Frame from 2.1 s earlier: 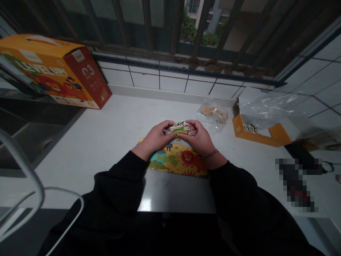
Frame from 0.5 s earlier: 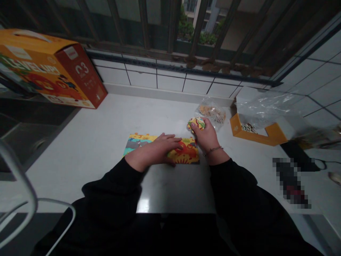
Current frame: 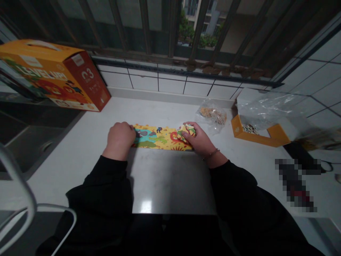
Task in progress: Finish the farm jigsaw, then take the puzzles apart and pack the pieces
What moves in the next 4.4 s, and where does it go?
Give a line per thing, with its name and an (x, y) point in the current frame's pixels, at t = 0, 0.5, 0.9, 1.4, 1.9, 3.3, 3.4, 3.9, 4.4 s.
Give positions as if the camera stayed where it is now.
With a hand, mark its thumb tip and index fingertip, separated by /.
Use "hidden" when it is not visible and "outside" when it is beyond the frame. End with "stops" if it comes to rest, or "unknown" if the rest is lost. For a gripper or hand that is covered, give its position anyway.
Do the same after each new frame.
stack of jigsaw pieces: (187, 132) (185, 133) (186, 133) (193, 127) (192, 128) (191, 129) (191, 129) (182, 134) (179, 136)
left hand: (132, 125)/(130, 130) (140, 130)/(136, 132) (146, 135)/(140, 130) (145, 130)/(140, 126) (148, 130)/(145, 127) (143, 126)/(140, 125) (142, 123)/(140, 123) (177, 139)/(178, 133) (167, 125)/(165, 124)
right hand: (182, 133)/(184, 126) (180, 135)/(182, 129) (181, 134)/(183, 128) (192, 123)/(193, 121) (189, 125)/(189, 123) (188, 126)/(188, 124) (188, 126)/(188, 124) (181, 135)/(181, 128) (173, 138)/(174, 130)

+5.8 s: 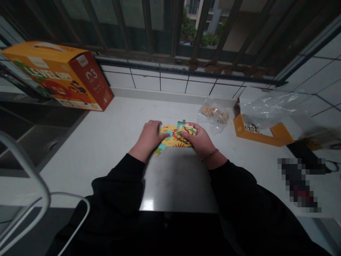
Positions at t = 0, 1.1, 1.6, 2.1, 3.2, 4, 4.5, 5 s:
stack of jigsaw pieces: (187, 130) (182, 135) (179, 141) (177, 141) (183, 134) (192, 128) (180, 143) (180, 145)
assembled yellow lion jigsaw section: (170, 138) (173, 132) (173, 132) (173, 132) (169, 133) (169, 125) (163, 133) (166, 138)
left hand: (168, 136)/(163, 127) (162, 154)/(163, 139) (161, 146)/(162, 139) (164, 139)/(164, 134) (161, 137)/(156, 132) (160, 123)/(151, 117) (158, 127)/(150, 120) (159, 137)/(154, 129)
right hand: (180, 133)/(185, 127) (175, 144)/(179, 129) (173, 154)/(174, 138) (173, 154)/(174, 134) (178, 142)/(181, 130) (185, 128)/(191, 124) (174, 157)/(175, 141) (176, 160)/(175, 144)

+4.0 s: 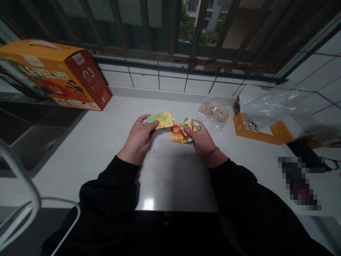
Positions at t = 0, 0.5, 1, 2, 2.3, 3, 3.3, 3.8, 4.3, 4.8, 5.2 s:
stack of jigsaw pieces: (191, 127) (179, 142) (179, 144) (181, 145) (183, 145) (186, 133) (187, 131) (185, 130) (183, 132) (178, 133) (176, 136)
assembled yellow lion jigsaw section: (167, 124) (162, 132) (165, 137) (165, 131) (161, 133) (167, 135) (166, 134) (165, 134) (163, 133) (170, 145) (170, 145)
left hand: (159, 122)/(149, 116) (157, 126)/(149, 119) (158, 136)/(153, 129) (162, 127)/(159, 125) (160, 128)/(156, 126) (172, 132)/(167, 129) (167, 126)/(166, 125) (164, 126)/(164, 126) (163, 124)/(160, 124) (170, 124)/(170, 128) (169, 122)/(174, 126)
right hand: (184, 127)/(190, 123) (173, 156)/(174, 140) (174, 159)/(174, 143) (178, 159)/(175, 140) (185, 159)/(178, 139) (179, 139)/(183, 128) (181, 137)/(186, 125) (178, 138)/(185, 126) (175, 144)/(183, 126) (171, 144)/(180, 118) (167, 150)/(171, 125)

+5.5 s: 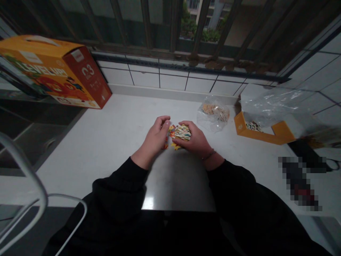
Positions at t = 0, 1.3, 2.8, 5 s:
stack of jigsaw pieces: (182, 132) (186, 131) (187, 130) (277, 115)
assembled yellow lion jigsaw section: (173, 144) (175, 137) (172, 132) hidden
left hand: (169, 121)/(171, 120) (175, 132)/(171, 128) (175, 140)/(171, 130) (177, 120)/(179, 127)
right hand: (173, 140)/(179, 125) (177, 138)/(184, 125) (181, 139)/(189, 122) (269, 111)/(288, 113)

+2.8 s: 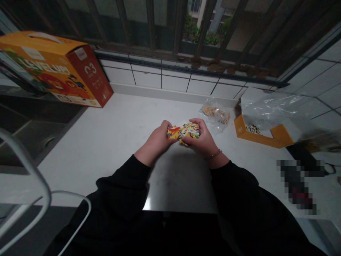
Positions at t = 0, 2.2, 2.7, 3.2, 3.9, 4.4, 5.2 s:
stack of jigsaw pieces: (188, 132) (276, 119) (268, 116) (260, 112) (197, 127) (189, 134) (175, 135)
large clear plastic bag: (273, 107) (273, 107) (269, 100) (264, 91) (154, 130) (157, 129) (171, 125)
left hand: (176, 141)/(172, 131) (178, 121)/(180, 128) (180, 122)/(181, 130) (184, 124)/(183, 126) (138, 118)/(133, 114) (162, 134)/(161, 134) (182, 145)/(185, 145)
right hand: (182, 140)/(190, 123) (269, 115)/(286, 117) unknown

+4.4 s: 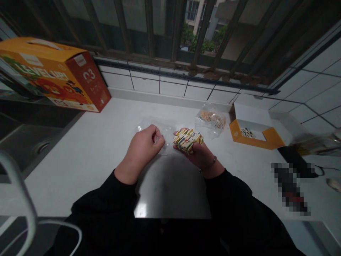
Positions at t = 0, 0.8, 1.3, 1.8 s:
stack of jigsaw pieces: (187, 139) (173, 139) (171, 140) (169, 140)
large clear plastic bag: (156, 134) (170, 132) (172, 137) (173, 140)
left hand: (160, 139)/(160, 140) (180, 151)/(183, 151) (190, 157)/(196, 154) (191, 158)/(198, 150)
right hand: (189, 145)/(181, 131) (167, 147)/(166, 141) unknown

